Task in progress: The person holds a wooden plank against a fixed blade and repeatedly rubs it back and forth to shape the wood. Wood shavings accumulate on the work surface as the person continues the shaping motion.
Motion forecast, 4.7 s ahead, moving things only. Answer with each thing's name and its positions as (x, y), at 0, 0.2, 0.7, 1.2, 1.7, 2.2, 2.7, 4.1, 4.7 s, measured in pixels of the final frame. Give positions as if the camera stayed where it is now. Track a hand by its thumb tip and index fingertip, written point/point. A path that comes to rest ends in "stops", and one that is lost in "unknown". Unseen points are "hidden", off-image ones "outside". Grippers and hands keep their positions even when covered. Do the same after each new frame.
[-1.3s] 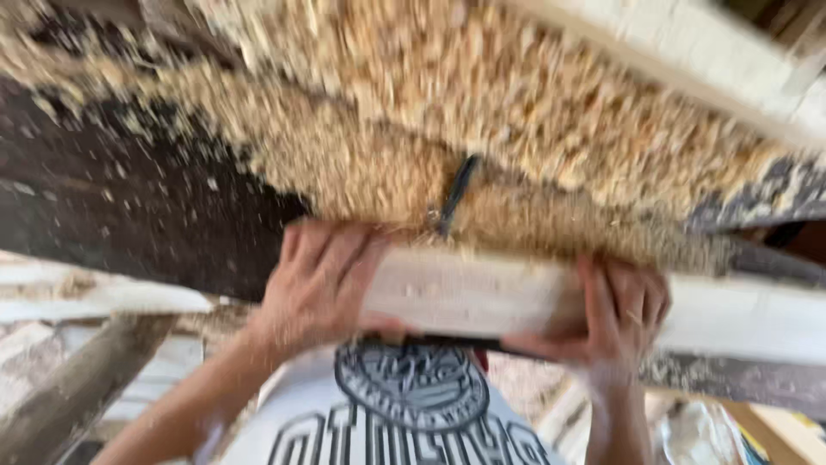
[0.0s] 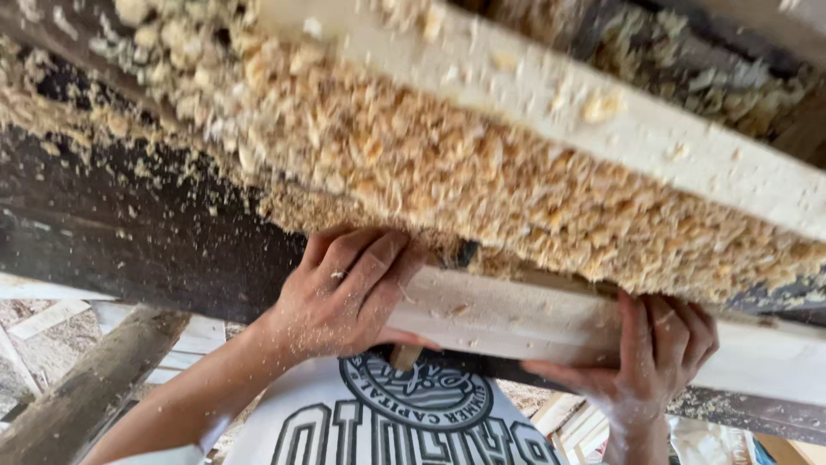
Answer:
long pale wooden plank: (574, 328) (579, 323) (572, 345) (580, 333) (588, 317) (572, 344) (593, 315) (555, 326) (568, 319)
left hand: (434, 341)/(414, 246) (435, 352)/(407, 257) (435, 357)/(420, 264) (431, 336)/(426, 241) (443, 336)/(426, 210) (427, 344)/(424, 221) (435, 335)/(442, 197) (388, 346)/(375, 204) (399, 324)/(390, 181)
right hand: (529, 362)/(618, 291) (541, 363)/(631, 293) (524, 364)/(617, 309) (524, 359)/(619, 303) (538, 353)/(635, 292) (519, 351)/(616, 289) (533, 341)/(638, 290) (482, 351)/(580, 287) (503, 349)/(590, 279)

